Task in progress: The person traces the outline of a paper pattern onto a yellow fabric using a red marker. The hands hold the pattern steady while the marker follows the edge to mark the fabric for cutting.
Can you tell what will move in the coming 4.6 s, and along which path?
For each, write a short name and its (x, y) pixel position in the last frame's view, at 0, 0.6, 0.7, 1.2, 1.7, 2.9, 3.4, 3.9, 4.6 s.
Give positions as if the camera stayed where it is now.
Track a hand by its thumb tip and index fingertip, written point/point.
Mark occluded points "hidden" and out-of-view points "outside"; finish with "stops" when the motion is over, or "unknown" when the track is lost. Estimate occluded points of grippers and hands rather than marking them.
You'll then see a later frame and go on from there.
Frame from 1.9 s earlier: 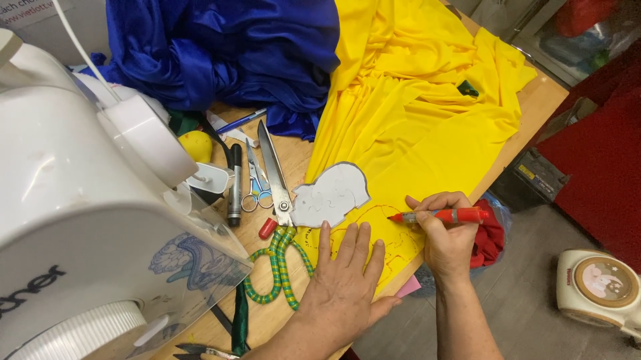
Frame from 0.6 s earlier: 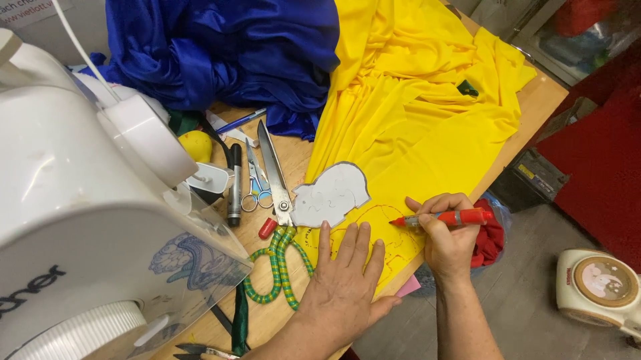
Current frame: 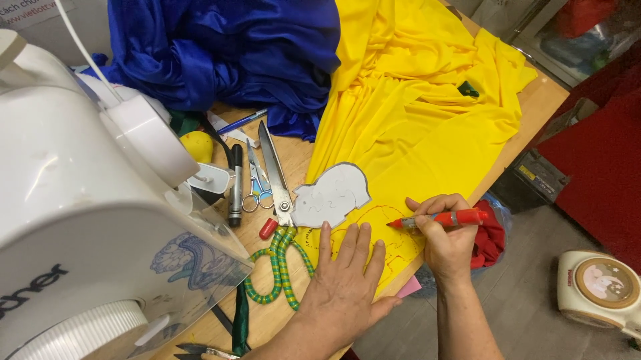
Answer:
right hand: (419, 214)/(425, 211) (417, 212)/(421, 209) (416, 213)/(423, 210) (411, 213)/(419, 210) (411, 216)/(418, 211) (413, 219)/(418, 216) (414, 221)/(419, 217) (418, 225)/(424, 222) (425, 226)/(430, 224)

